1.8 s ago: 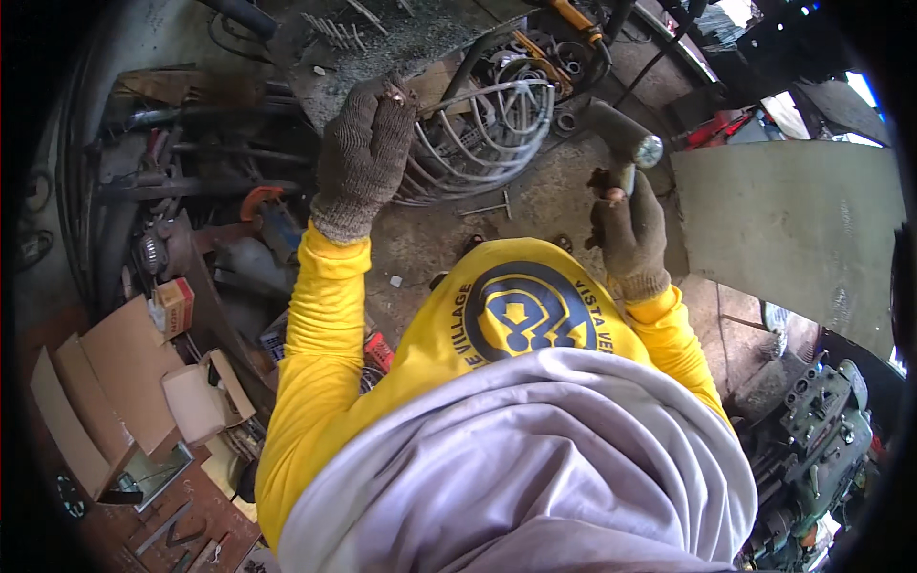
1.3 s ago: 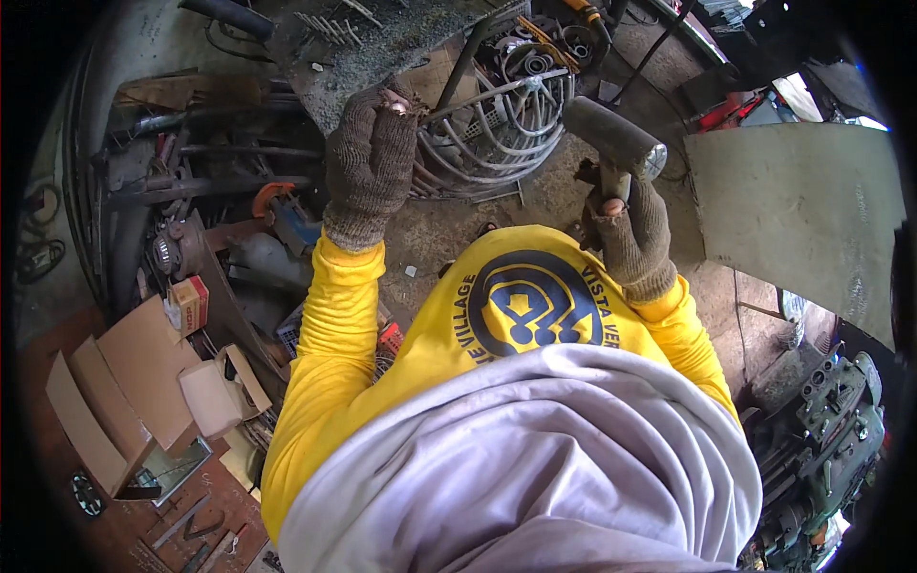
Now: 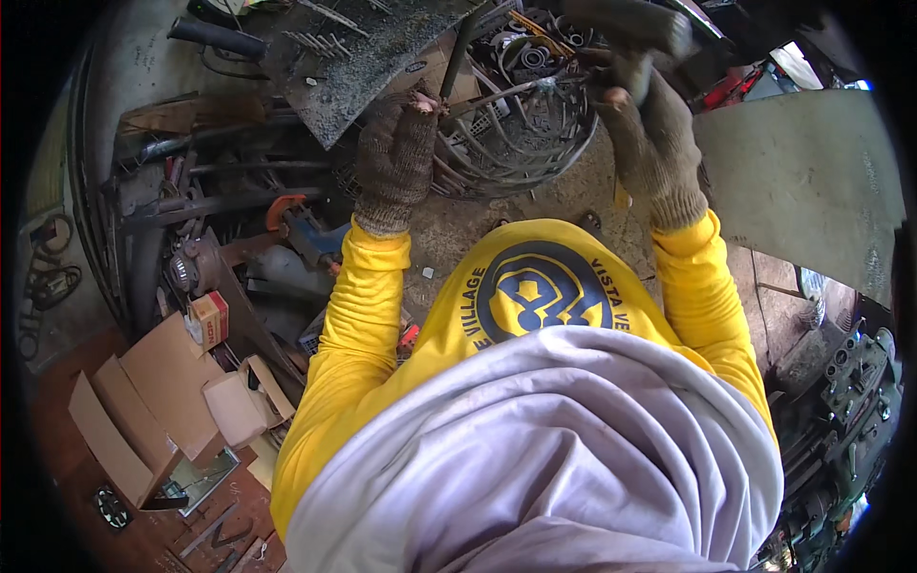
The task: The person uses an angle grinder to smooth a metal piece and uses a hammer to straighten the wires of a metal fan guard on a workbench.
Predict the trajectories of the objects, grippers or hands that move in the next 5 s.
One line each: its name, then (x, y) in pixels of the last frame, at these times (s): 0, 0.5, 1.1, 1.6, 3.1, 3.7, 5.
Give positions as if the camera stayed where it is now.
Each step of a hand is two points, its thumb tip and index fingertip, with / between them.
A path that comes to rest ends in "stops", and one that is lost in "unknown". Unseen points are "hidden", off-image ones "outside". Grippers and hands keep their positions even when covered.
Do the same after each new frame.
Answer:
curved wire fan guard: (513, 135) (520, 152) (499, 168) (515, 159) (465, 109) (459, 118) (477, 128)
metal-handled hammer: (629, 64) (588, 64) (589, 66) (612, 46) (601, 125) (642, 141) (617, 163)
left hand: (427, 105)/(426, 102) (452, 122)/(452, 110) (316, 149)/(382, 109) (441, 144)/(432, 149) (388, 116)/(387, 119) (374, 118)/(373, 127) (379, 151)/(365, 139)
right hand: (603, 89)/(604, 71) (574, 91)/(569, 66) (554, 104)/(570, 66) (581, 74)/(588, 53) (575, 163)/(593, 133) (574, 183)/(590, 137) (601, 192)/(603, 169)

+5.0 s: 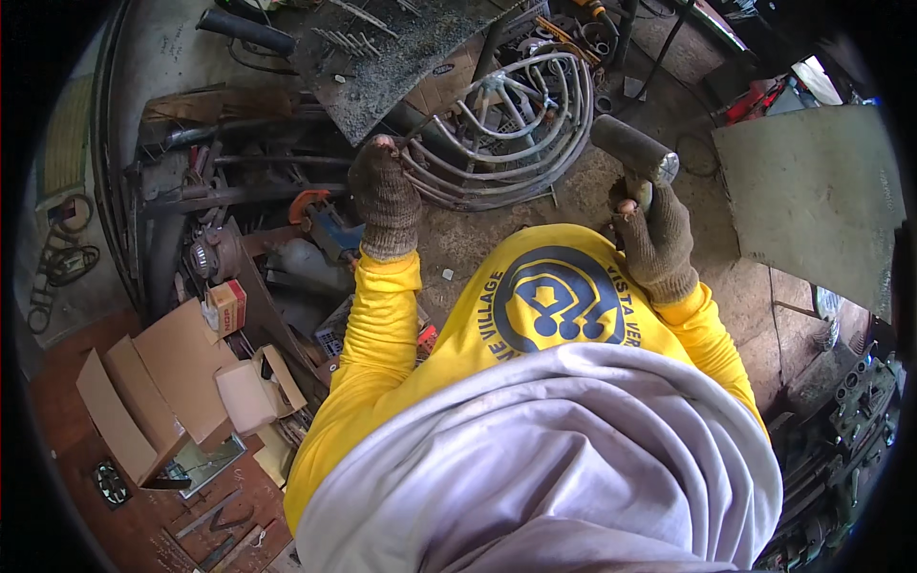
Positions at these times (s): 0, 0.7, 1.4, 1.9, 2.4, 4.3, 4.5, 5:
curved wire fan guard: (502, 133) (505, 145) (489, 139) (499, 134) (484, 118) (502, 133) (518, 137) (529, 137)
metal-handled hammer: (636, 172) (637, 180) (612, 167) (639, 157) (701, 183) (656, 158) (659, 160) (651, 169)
left hand: (405, 151)/(391, 139) (395, 153)/(397, 154) (412, 157)/(405, 168) (416, 141)/(408, 153) (408, 129)/(400, 139) (393, 154)/(388, 126) (419, 140)/(416, 124) (436, 137)/(429, 150)
right hand: (620, 200)/(623, 177) (617, 207)/(622, 179) (589, 203)/(602, 173) (594, 192)/(597, 159) (612, 188)/(614, 151) (642, 180)/(635, 174) (643, 185)/(637, 177) (643, 200)/(625, 177)

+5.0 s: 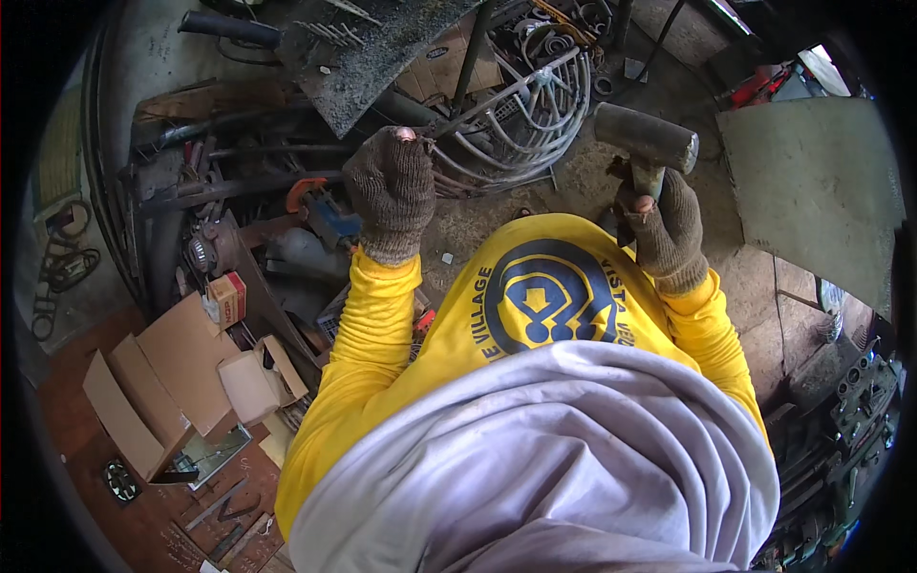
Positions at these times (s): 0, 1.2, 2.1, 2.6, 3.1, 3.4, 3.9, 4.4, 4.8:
curved wire fan guard: (513, 126) (466, 141) (400, 147) (346, 121) (366, 96) (391, 101) (397, 92) (406, 57) (420, 56)
metal-handled hammer: (646, 160) (648, 135) (546, 73) outside (541, 37) stops
left hand: (413, 131)/(408, 143) (376, 105)/(378, 105) (284, 131)/(296, 129) (249, 102)/(241, 91) (267, 108)/(254, 97) (291, 95)/(277, 86) outside (348, 12)/(328, 0) outside
right hand: (636, 194)/(619, 167) (638, 151)/(633, 149) (532, 93)/(543, 87) outside (427, 26)/(425, 7) (374, 94)/(381, 77) (462, 40)/(452, 81) (432, 56)/(476, 46) outside

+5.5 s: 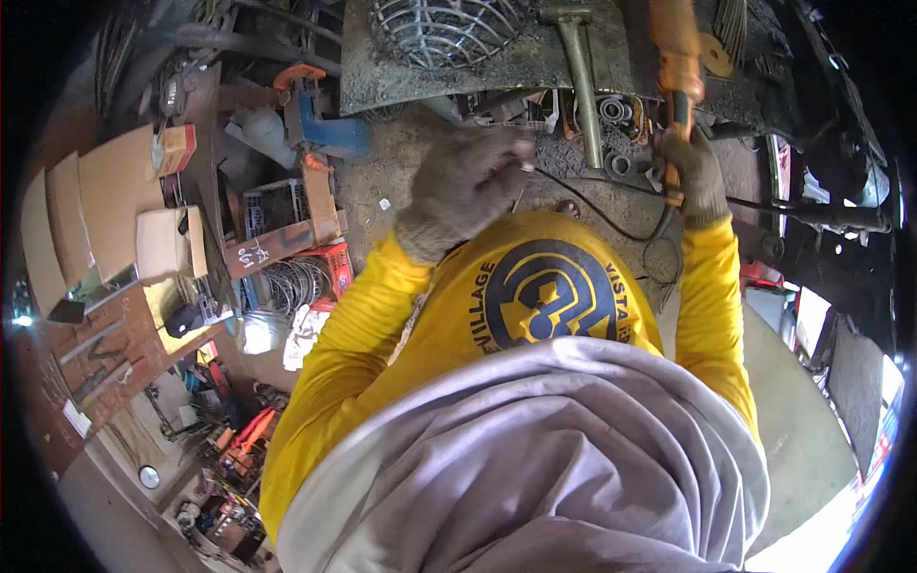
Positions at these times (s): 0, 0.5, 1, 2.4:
orange angle grinder: (676, 57) (630, 119) (524, 153) (577, 154)
left hand: (527, 171)/(519, 147) (658, 226)/(665, 146) (570, 265)/(611, 182) (639, 250)/(652, 172)
right hand: (659, 135)/(656, 132) (609, 250)/(646, 215) (560, 295)/(569, 268) (613, 239)/(654, 141)

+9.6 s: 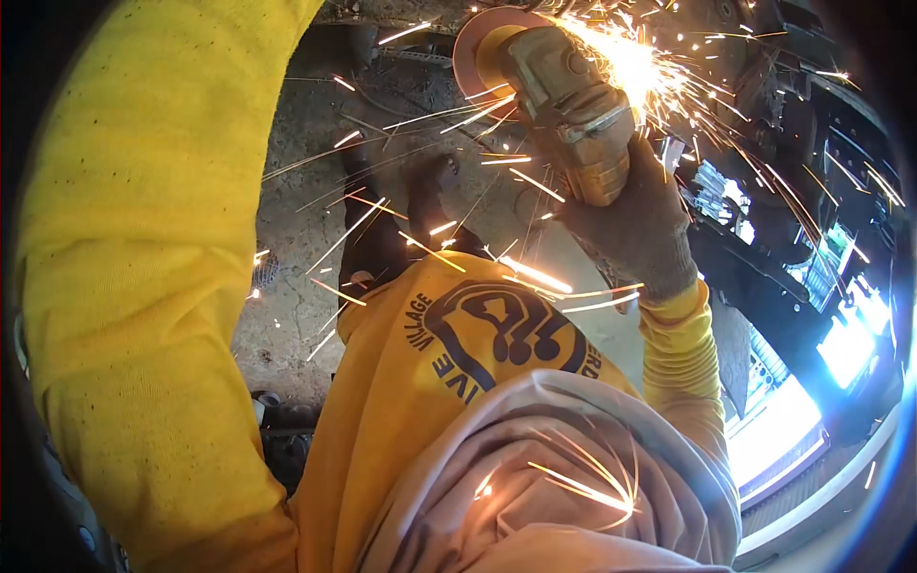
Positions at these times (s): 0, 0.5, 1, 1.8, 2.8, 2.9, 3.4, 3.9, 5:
metal-handled hammer: (645, 79) (645, 79) (645, 79) (645, 79) (645, 79) (645, 79) (645, 79) (645, 79) (693, 113)
orange angle grinder: (585, 143) (586, 139) (610, 210) (710, 131) (677, 54) (689, 57) (688, 57) (727, 76) (727, 76)
right hand: (572, 202)/(605, 139) (564, 200)/(594, 132) (585, 269)/(615, 209) (714, 146)/(710, 125) (643, 62)/(656, 47) (665, 50)/(659, 39) (670, 48)/(674, 42) (677, 77)/(718, 81) (684, 94)/(643, 81)

